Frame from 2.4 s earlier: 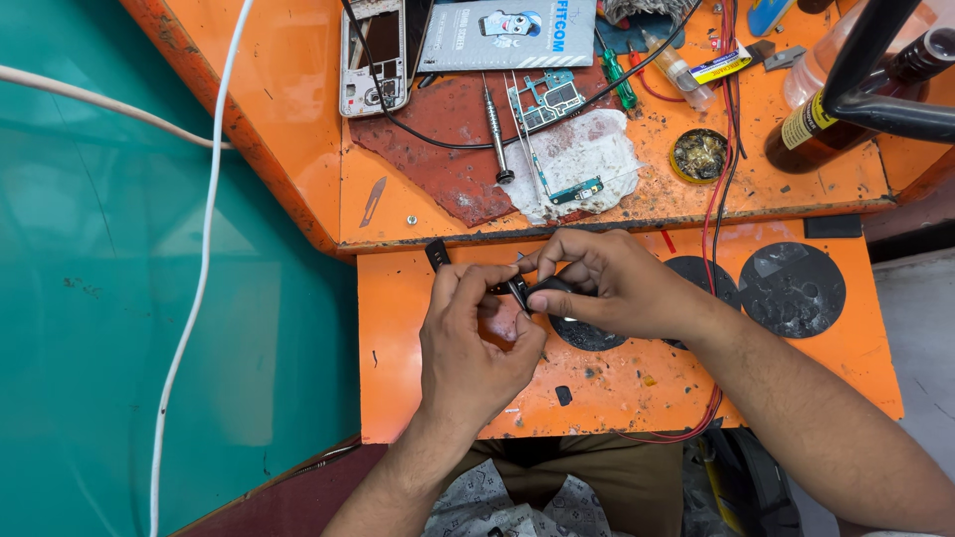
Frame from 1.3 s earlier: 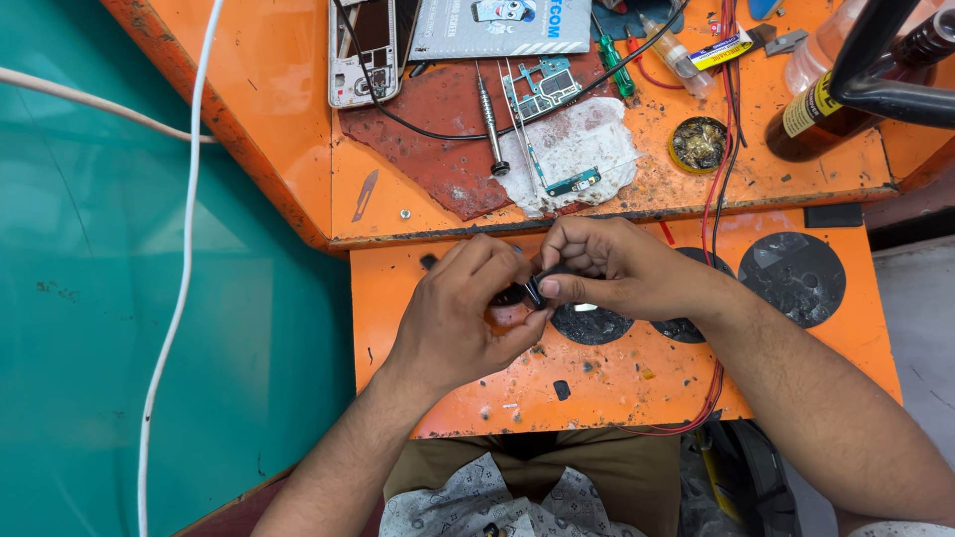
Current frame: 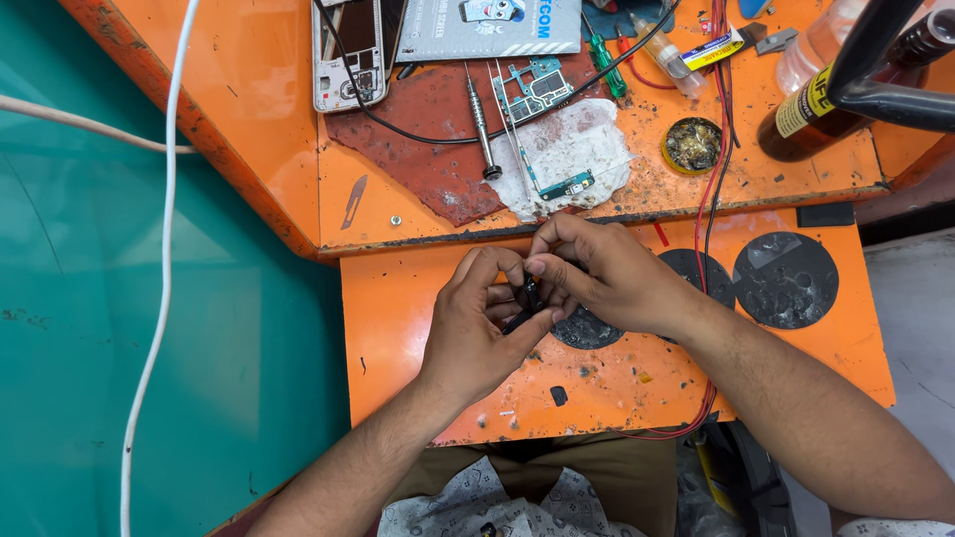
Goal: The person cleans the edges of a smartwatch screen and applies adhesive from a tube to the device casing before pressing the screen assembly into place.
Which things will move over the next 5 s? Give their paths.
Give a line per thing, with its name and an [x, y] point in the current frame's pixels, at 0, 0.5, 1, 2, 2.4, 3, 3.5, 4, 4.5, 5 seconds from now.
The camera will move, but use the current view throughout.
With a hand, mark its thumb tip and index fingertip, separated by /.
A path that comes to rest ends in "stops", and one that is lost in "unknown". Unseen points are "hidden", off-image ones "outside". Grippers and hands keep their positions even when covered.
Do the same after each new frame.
flat metal pry tool with yellow label: [718, 49] [718, 49] [718, 49] [893, 55] outside [909, 52] outside outside outside outside
brown bottle with yellow label: [830, 101] [830, 101] [830, 101] [830, 101] [830, 101] [849, 88] outside outside [858, 117] [856, 130]
left hand: [552, 314]/[519, 284] [551, 313]/[518, 285] [564, 305]/[525, 276] [563, 304]/[520, 273] [563, 301]/[520, 269] [560, 294]/[515, 261] [555, 292]/[513, 260] [559, 296]/[514, 263] [565, 304]/[523, 273] [566, 307]/[524, 273]
right hand: [535, 263]/[535, 264] [535, 261]/[535, 261] [685, 101]/[693, 82] [676, 111]/[669, 90] outside [907, 57]/outside outside outside outside outside

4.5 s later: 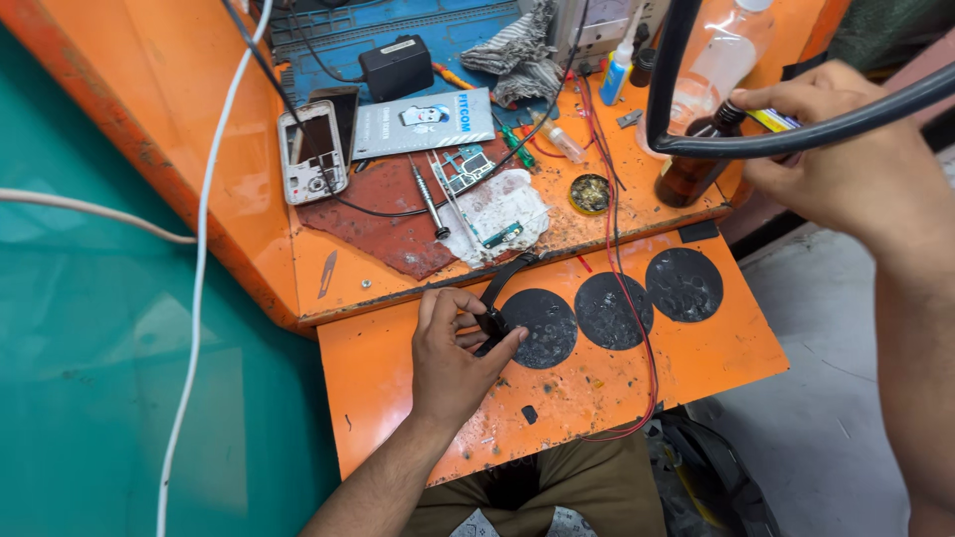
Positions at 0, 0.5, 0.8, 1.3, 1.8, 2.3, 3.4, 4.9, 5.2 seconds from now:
black smartwatch with strap: [494, 324] [495, 324] [497, 325] [501, 330] [505, 333] [498, 340] stops
flat metal pry tool with yellow label: [773, 121] [831, 135] [820, 225] [786, 282] [696, 370] [616, 351] [574, 357] [567, 368] [566, 371]
left hand: [520, 333]/[481, 313] [522, 335]/[482, 314] [527, 337]/[488, 317] [530, 341]/[492, 321] [533, 343]/[494, 321] [528, 346]/[490, 324] [528, 348]/[496, 327] [517, 351]/[496, 329] [518, 352]/[496, 329]
right hand: [751, 144]/[757, 95] [820, 146]/[828, 118] [839, 229]/[835, 216] [770, 292]/[792, 284] [691, 388]/[721, 392] [595, 352]/[597, 342] [526, 344]/[541, 333] [523, 348]/[535, 341] [522, 347]/[538, 343]

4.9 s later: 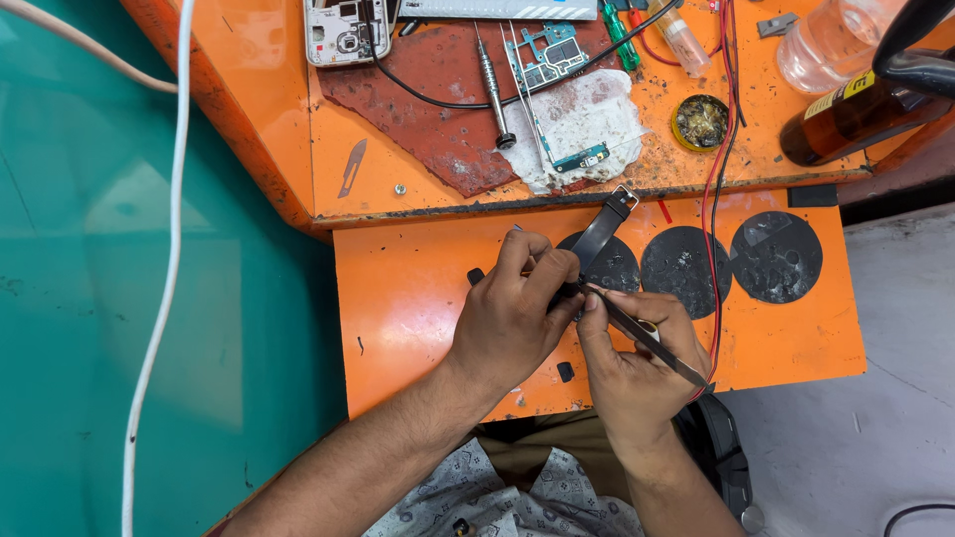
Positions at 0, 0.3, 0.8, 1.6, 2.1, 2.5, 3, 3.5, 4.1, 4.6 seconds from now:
flat metal pry tool with yellow label: [646, 339] [644, 341] [609, 343] [657, 307] [598, 331] [658, 309] [580, 342] [655, 310] [615, 308] [663, 295]
right hand: [593, 300]/[613, 296] [593, 299]/[617, 300] [584, 300]/[605, 300] [596, 301]/[605, 282] [581, 309]/[600, 302] [598, 302]/[608, 287] [577, 311]/[593, 296] [594, 302]/[602, 284] [596, 305]/[606, 285] [601, 299]/[608, 277]

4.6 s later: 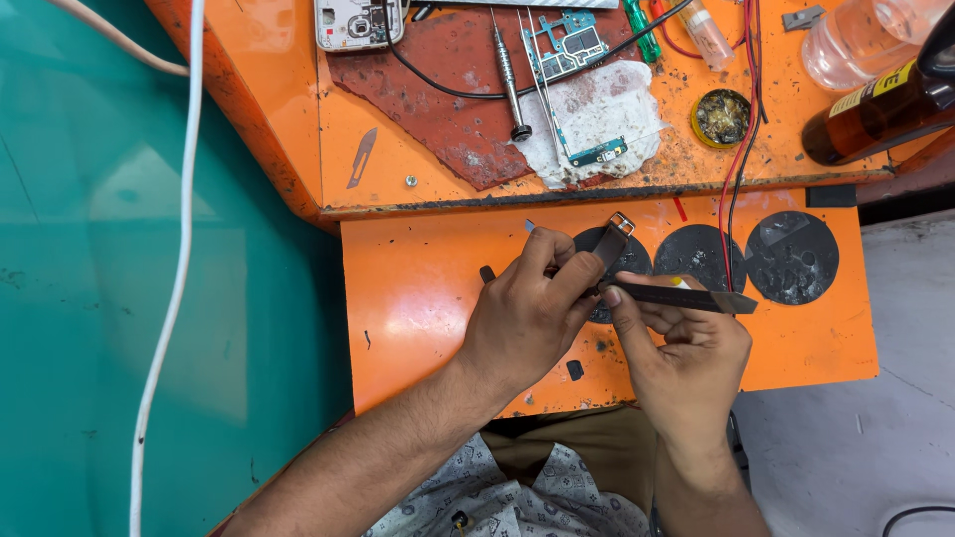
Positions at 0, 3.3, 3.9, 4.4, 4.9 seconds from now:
black smartwatch with strap: [591, 283] [675, 282] stops
flat metal pry tool with yellow label: [680, 297] hidden outside outside outside
brown bottle with yellow label: [876, 110] [876, 110] [882, 198] [856, 208] [873, 210]
left hand: [598, 297]/[597, 263] [754, 364]/[766, 281] outside outside outside

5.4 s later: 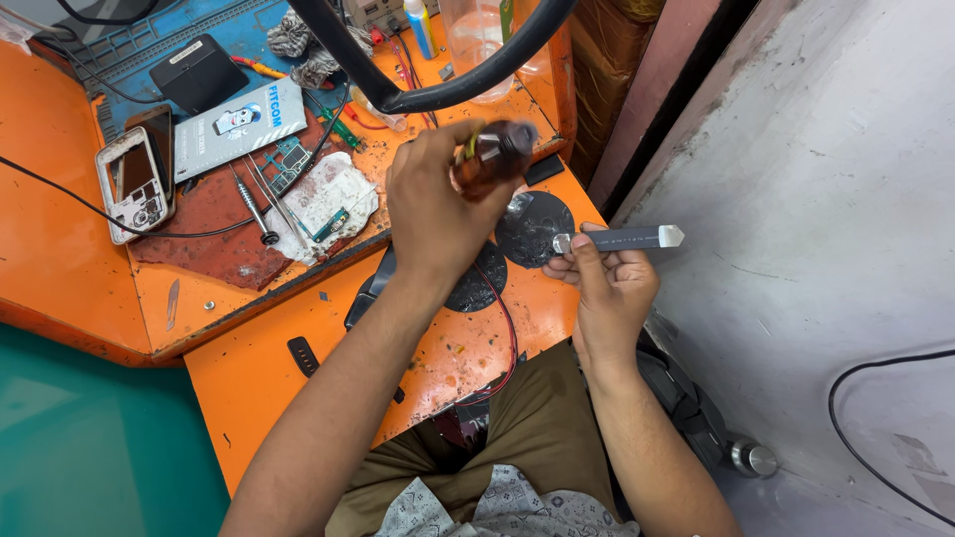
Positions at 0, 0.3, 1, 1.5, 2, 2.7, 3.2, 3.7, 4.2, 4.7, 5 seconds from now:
black smartwatch with strap: [363, 309] [363, 309] [355, 352] [375, 375] stops
flat metal pry tool with yellow label: [619, 239] [625, 250] [531, 326] [494, 339] [477, 337] [427, 326] [424, 327] [425, 331] [425, 336] [419, 333] [418, 332]
brown bottle with yellow label: [491, 158] [478, 113] [487, 136] stops
left hand: [508, 186]/[483, 133] [504, 142]/[458, 109] [368, 378]/[356, 326] [381, 410]/[364, 354] [375, 407]/[344, 348] [375, 403]/[346, 372] stops
right hand: [583, 236]/[582, 231] [589, 252]/[590, 241] [505, 342]/[501, 327] [468, 360]/[464, 344] [449, 358]/[447, 341] [398, 348]/[403, 346] [394, 348]/[402, 349] [394, 353]/[401, 354] [399, 358]/[405, 361] [392, 351]/[397, 352] [390, 352]/[396, 354]

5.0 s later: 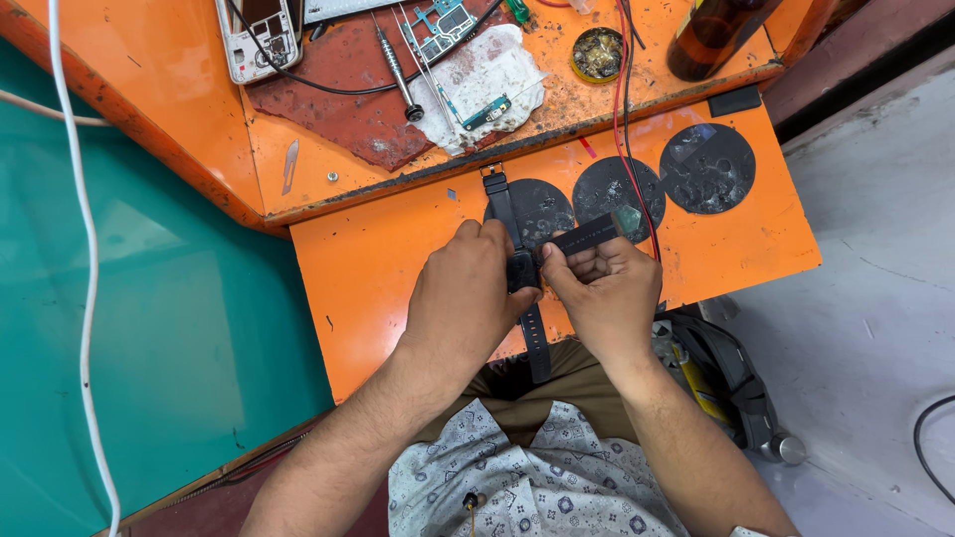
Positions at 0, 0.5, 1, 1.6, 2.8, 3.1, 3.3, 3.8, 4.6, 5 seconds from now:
black smartwatch with strap: [521, 270] [523, 270] [517, 257] [505, 254] [503, 258] [502, 259] [503, 258] [506, 260] [501, 260] [493, 267]
flat metal pry tool with yellow label: [588, 236] [591, 237] [606, 250] [573, 269] [562, 251] [561, 269] [548, 290] [558, 251] [544, 233] [521, 246]
left hand: [531, 300]/[496, 258] [539, 299]/[504, 248] [509, 282]/[513, 232] [499, 281]/[506, 228] [489, 279]/[510, 232] [489, 280]/[509, 233] [488, 280]/[510, 233] [489, 280]/[507, 250] [513, 289]/[494, 243] [504, 277]/[481, 261]
right hand: [549, 249]/[554, 253] [555, 250]/[560, 252] [572, 251]/[574, 236] [547, 261]/[549, 252] [549, 256]/[539, 236] [548, 263]/[537, 243] [550, 265]/[534, 249] [553, 258]/[537, 242] [527, 256]/[518, 243] [510, 269]/[501, 257]

